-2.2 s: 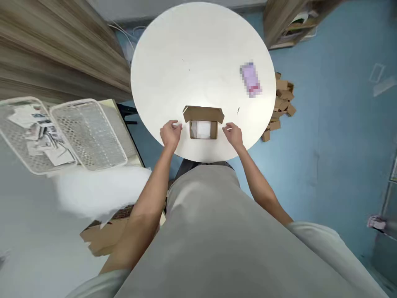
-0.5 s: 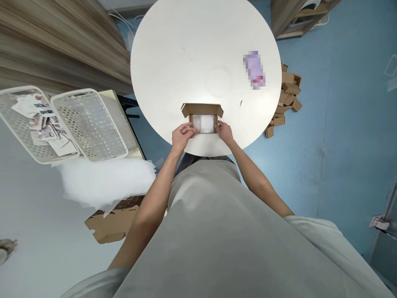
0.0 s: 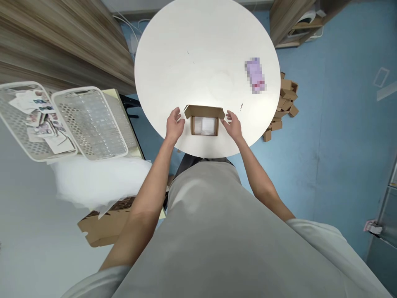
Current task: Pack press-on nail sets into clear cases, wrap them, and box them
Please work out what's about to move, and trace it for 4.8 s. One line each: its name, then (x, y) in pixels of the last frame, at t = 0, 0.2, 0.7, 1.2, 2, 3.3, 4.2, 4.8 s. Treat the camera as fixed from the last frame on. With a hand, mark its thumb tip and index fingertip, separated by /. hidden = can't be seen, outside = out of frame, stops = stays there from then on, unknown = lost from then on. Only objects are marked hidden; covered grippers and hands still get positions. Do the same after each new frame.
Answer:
brown cardboard mailer box: (204, 122) (204, 122) (203, 128) (203, 135) (203, 136) (205, 139) stops
left hand: (187, 118)/(181, 108) (193, 118)/(189, 107) (190, 134)/(191, 124) (191, 149)/(191, 140) (193, 145)/(193, 144) (196, 150)/(196, 148) (198, 148)/(197, 149) (195, 148)/(194, 145)
right hand: (221, 118)/(225, 111) (219, 118)/(218, 109) (219, 135)/(214, 123) (216, 146)/(215, 137) (216, 143)/(217, 140) (216, 147)/(217, 145) (215, 149)/(215, 149) (213, 148)/(213, 150)

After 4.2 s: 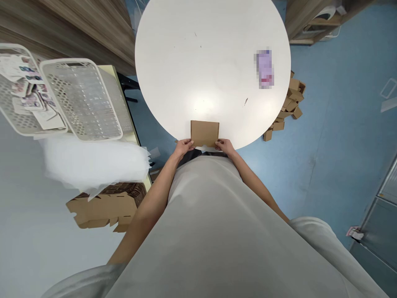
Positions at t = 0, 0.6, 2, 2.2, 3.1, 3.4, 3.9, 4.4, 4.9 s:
brown cardboard mailer box: (205, 133) (205, 132) (208, 124) (207, 125) (209, 125) (208, 126) (208, 125) (220, 135) (245, 155)
right hand: (214, 142)/(214, 143) (212, 142)/(212, 144) (222, 126)/(221, 132) (220, 126)/(219, 132) (222, 127)/(223, 129) (223, 129)/(223, 129) (221, 127)/(221, 122) (233, 137)/(231, 131) (258, 164)/(257, 155)

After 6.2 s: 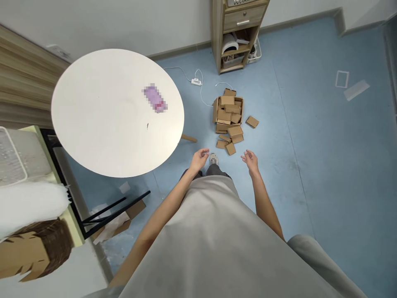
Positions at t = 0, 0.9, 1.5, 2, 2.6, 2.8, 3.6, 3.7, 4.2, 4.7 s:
left hand: (209, 154)/(210, 151) (151, 168)/(158, 167) (69, 209)/(89, 202) (14, 212)/(43, 204) outside outside outside/(1, 148) outside/(1, 148) outside outside
right hand: (244, 151)/(245, 150) (151, 167)/(155, 164) (60, 215)/(79, 209) outside/(25, 205) outside/(23, 182) outside/(10, 181) outside/(2, 180) outside/(2, 180) outside/(0, 177) outside

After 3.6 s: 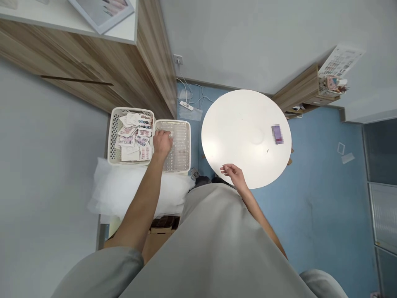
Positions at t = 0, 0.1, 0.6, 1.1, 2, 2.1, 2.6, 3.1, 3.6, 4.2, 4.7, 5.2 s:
clear hinged plastic case: hidden hidden (167, 138) (224, 156) (242, 169) (244, 170) (249, 173) (249, 179) (248, 171) (239, 164) (253, 163) (245, 163)
left hand: (172, 138)/(172, 133) (172, 137)/(172, 133) (173, 136)/(172, 135) (224, 157)/(217, 159) (248, 177)/(235, 159) (250, 178)/(238, 160) (255, 179)/(245, 162) (250, 184)/(245, 168) (245, 168)/(241, 166) (239, 161)/(235, 161) (262, 172)/(255, 161) (242, 161)/(239, 160)
right hand: (225, 166)/(223, 167) (225, 166)/(223, 167) (226, 163)/(224, 165) (224, 166)/(227, 153) (249, 181)/(244, 168) (250, 183)/(246, 169) (255, 184)/(249, 165) (260, 188)/(249, 172) (259, 155)/(248, 161) (247, 159)/(240, 164) (251, 159)/(246, 166) (253, 160)/(245, 161)

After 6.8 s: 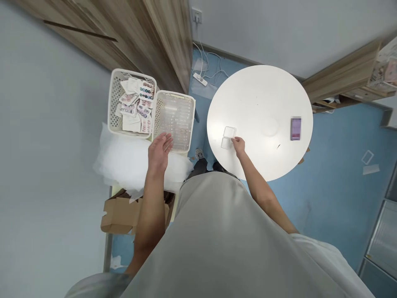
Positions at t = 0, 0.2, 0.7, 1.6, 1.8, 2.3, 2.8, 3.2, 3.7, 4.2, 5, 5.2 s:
card of purple press-on nails: hidden hidden hidden (135, 112) (133, 113) (197, 138) (225, 146) (236, 145) (245, 145) (245, 149) (224, 148) (224, 145)
left hand: (166, 133)/(166, 133) (142, 126)/(139, 125) (154, 120)/(144, 120) (141, 108)/(127, 105) (142, 110)/(124, 104) (198, 146)/(196, 126) (227, 156)/(224, 135) (241, 149)/(234, 145) (257, 154)/(251, 150) (260, 161)/(257, 152) (223, 149)/(222, 146) (221, 146)/(221, 143)
right hand: (231, 138)/(233, 138) (230, 137)/(231, 137) (172, 130)/(175, 129) (164, 136)/(166, 136) (166, 136)/(168, 136) (196, 130)/(199, 128) (237, 143)/(235, 147) (252, 150)/(245, 150) (255, 152)/(252, 146) (259, 154)/(248, 150) (231, 149)/(231, 147) (231, 146)/(231, 144)

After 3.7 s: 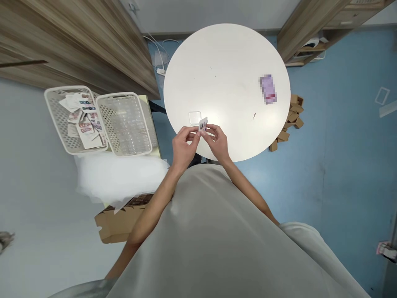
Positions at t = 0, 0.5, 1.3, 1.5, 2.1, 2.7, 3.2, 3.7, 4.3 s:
clear hinged plastic case: (195, 121) (195, 121) (195, 121) (195, 121) (196, 124) (198, 138) (200, 134) (201, 131) (195, 131)
card of purple press-on nails: (203, 126) (203, 131) (198, 136) (199, 133) (199, 133) (199, 142) (201, 133) (202, 131) (196, 131)
left hand: (202, 131)/(200, 129) (207, 138)/(204, 129) (191, 137)/(192, 135) (192, 135)/(193, 132) (192, 131)/(190, 125) (193, 131)/(195, 130) (196, 133)/(193, 122) (197, 136)/(197, 138) (190, 135)/(191, 137)
right hand: (201, 129)/(204, 125) (203, 130)/(200, 130) (200, 135)/(201, 133) (202, 132)/(201, 130) (203, 129)/(204, 126) (204, 135)/(203, 132) (203, 134)/(203, 131) (202, 136)/(206, 140) (195, 137)/(198, 139)

